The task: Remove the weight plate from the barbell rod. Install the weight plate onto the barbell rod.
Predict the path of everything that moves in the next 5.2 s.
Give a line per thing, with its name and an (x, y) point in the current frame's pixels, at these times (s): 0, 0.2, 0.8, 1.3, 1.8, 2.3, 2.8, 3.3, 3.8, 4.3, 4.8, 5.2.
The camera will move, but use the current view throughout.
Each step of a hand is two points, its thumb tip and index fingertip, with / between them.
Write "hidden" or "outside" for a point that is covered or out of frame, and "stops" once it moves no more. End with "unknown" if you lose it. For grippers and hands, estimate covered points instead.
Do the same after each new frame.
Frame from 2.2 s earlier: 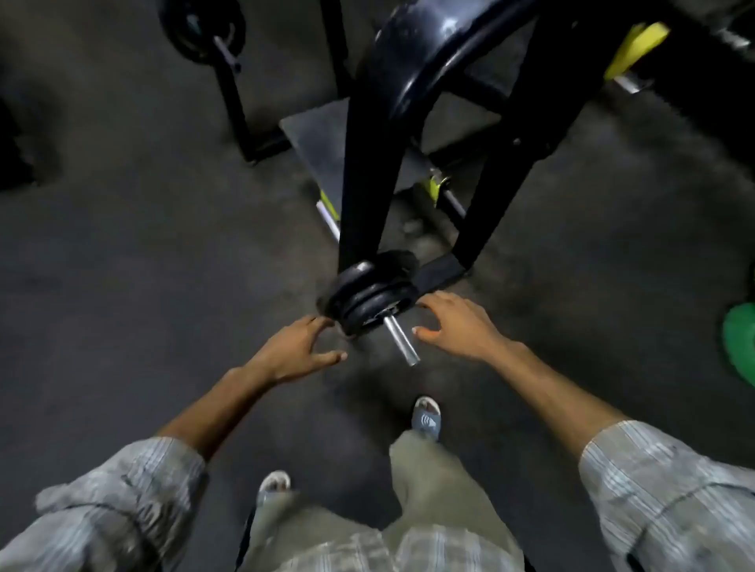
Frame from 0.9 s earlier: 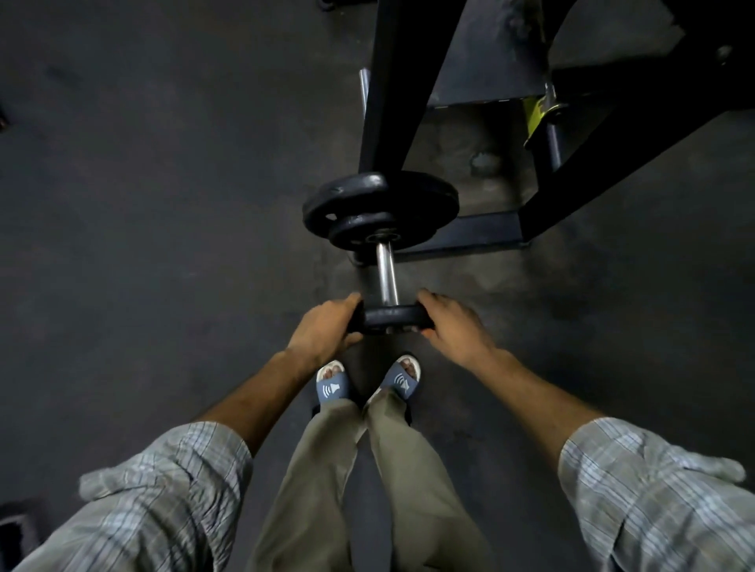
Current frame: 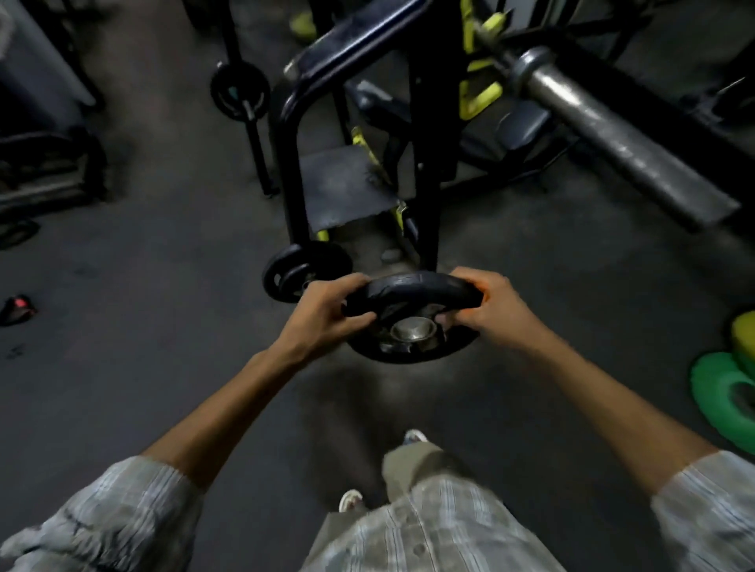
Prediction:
small black weight plate: (412, 317) (481, 304) (706, 256) (717, 216) (673, 197) (567, 106) (525, 80) (540, 75) (549, 77) stops
left hand: (376, 310)/(375, 293) (465, 301)/(456, 270) (731, 258)/(730, 232) outside/(735, 188) (667, 214)/(663, 153) (543, 128)/(552, 63) (504, 96)/(506, 35) (530, 88)/(503, 38) (474, 171)/(418, 122) (346, 307)/(306, 270) (306, 309)/(284, 295) (297, 290)/(276, 277)
right hand: (440, 324)/(445, 302) (518, 313)/(532, 290) outside outside (735, 180)/outside (610, 94)/(618, 40) (565, 67)/(570, 22) (586, 43)/outside (512, 123)/(482, 55) (393, 262)/(374, 218) (339, 279)/(335, 260) (326, 278)/(327, 258)

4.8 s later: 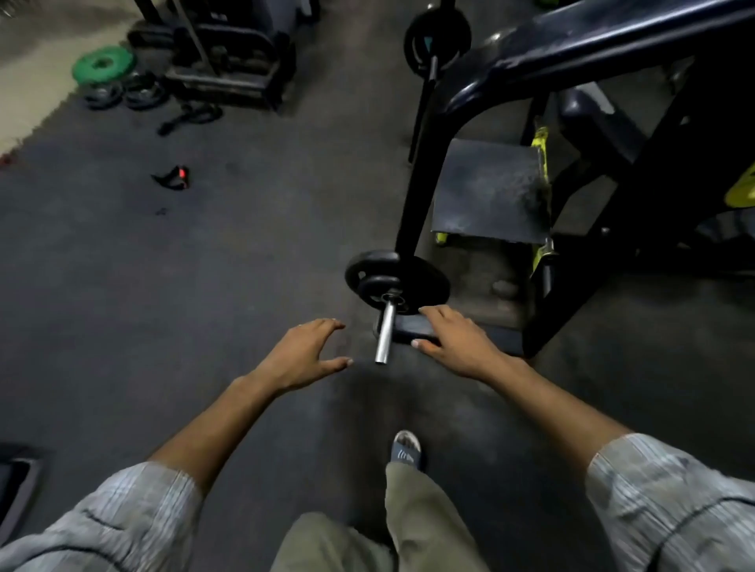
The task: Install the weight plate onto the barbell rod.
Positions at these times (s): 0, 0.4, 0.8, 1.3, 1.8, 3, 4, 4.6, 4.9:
small black weight plate: (390, 294) (390, 294) (391, 290) (388, 319) (380, 359) outside hidden hidden hidden
left hand: (354, 360)/(342, 323) (368, 309)/(357, 281) (371, 298)/(365, 276) (365, 315)/(362, 303) (354, 356)/(352, 339) outside unknown
right hand: (412, 341)/(423, 309) (407, 310)/(423, 285) (410, 312)/(421, 289) (408, 333)/(416, 315) (398, 373)/(405, 363) unknown

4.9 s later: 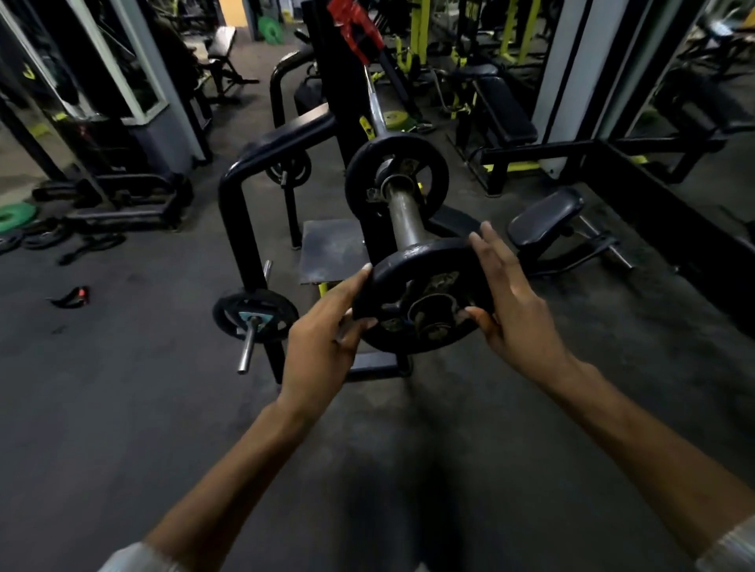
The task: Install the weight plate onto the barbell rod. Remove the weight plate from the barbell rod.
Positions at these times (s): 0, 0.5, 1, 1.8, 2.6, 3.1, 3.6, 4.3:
small black weight plate: (425, 297) (402, 210) (399, 181) (394, 165) hidden hidden hidden hidden
left hand: (368, 322)/(361, 266) (353, 228)/(352, 180) (352, 200)/(348, 160) (206, 203)/(179, 149) (19, 298)/(10, 261) (31, 195)/(35, 185) (78, 143)/(89, 137) (173, 93)/(184, 98)
right hand: (465, 305)/(480, 234) (439, 232)/(437, 161) (447, 200)/(425, 143) (264, 187)/(255, 128) (67, 266)/(91, 237) (81, 190)/(104, 178) (110, 140)/(133, 136) (193, 102)/(207, 98)

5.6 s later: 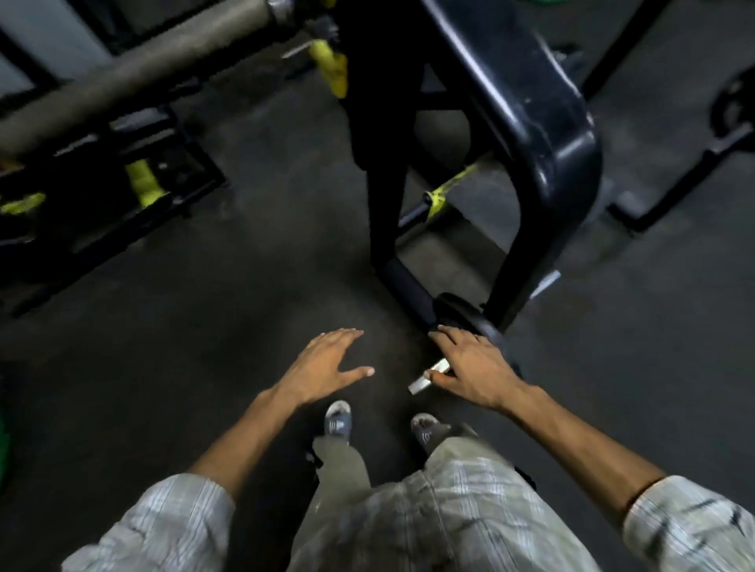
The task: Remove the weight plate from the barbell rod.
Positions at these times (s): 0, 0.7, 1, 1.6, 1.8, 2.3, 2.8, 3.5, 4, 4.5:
small black weight plate: hidden (450, 349) (450, 353) (415, 387) (392, 403) (253, 385) outside outside (14, 137) (102, 95)
left hand: (377, 370)/(360, 330) (425, 352)/(433, 311) (424, 357)/(434, 318) (394, 373)/(403, 361) (370, 388)/(379, 377) (221, 375)/(229, 352) outside outside (4, 129)/outside (82, 90)/outside
right hand: (426, 371)/(432, 330) (443, 378)/(486, 363) (446, 380)/(477, 369) (425, 409)/(438, 403) (403, 425)/(414, 418) (274, 408)/(286, 388) outside outside (4, 170)/outside (106, 171)/(25, 35)

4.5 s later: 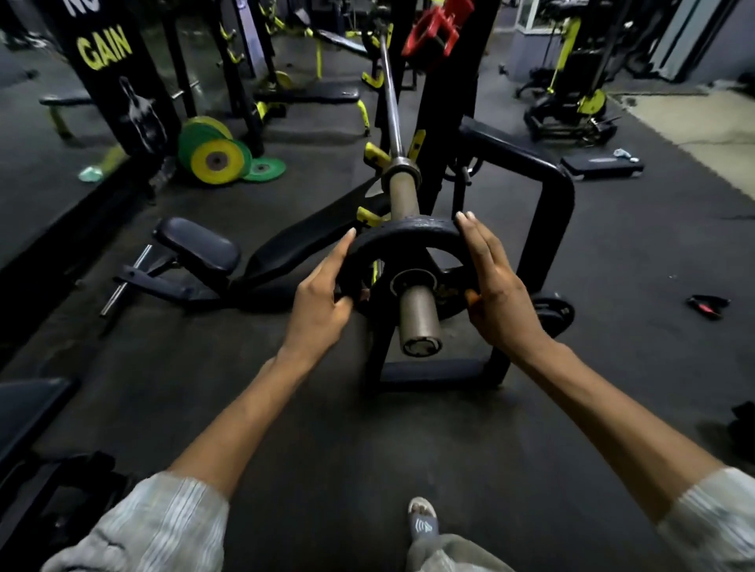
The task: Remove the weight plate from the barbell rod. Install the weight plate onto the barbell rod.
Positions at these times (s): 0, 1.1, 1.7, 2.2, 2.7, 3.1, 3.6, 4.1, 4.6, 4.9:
small black weight plate: (410, 271) (401, 184) stops
small black weight plate: (531, 326) (531, 326) (531, 326) (531, 326) (531, 326) (531, 326) (531, 326) (533, 329) (543, 358) (554, 379)
left hand: (358, 296)/(348, 230) (371, 207)/(347, 163) (395, 254)/(372, 198) (638, 291)/(598, 231) (621, 334)/(593, 303) (566, 341)/(546, 324) (530, 331)/(513, 313) (526, 330)/(516, 319) (535, 358)/(528, 346) (544, 380)/(537, 369)
right hand: (483, 301)/(465, 217) (432, 197)/(438, 132) (452, 253)/(461, 198) (643, 282)/(644, 232) (668, 329)/(660, 302) (612, 332)/(606, 317) (566, 332)/(565, 311) (561, 330)/(562, 316) (570, 359)/(573, 346) (583, 375)/(579, 362)

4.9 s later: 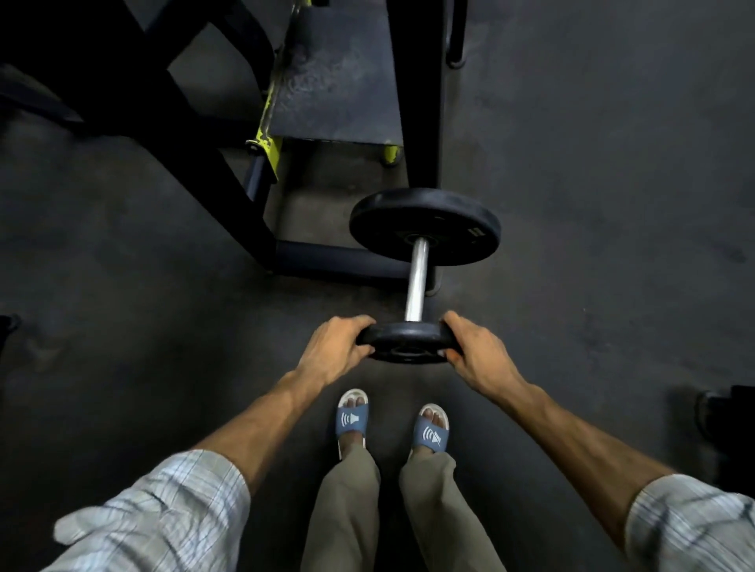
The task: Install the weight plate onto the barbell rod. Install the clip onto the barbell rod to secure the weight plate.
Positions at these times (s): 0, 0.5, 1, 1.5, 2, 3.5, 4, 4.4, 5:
small black weight plate: (408, 342) (235, 506) hidden hidden hidden outside hidden hidden hidden
left hand: (371, 350)/(374, 326) outside/(106, 518) unknown
right hand: (442, 355)/(444, 332) (266, 567)/(248, 506) unknown

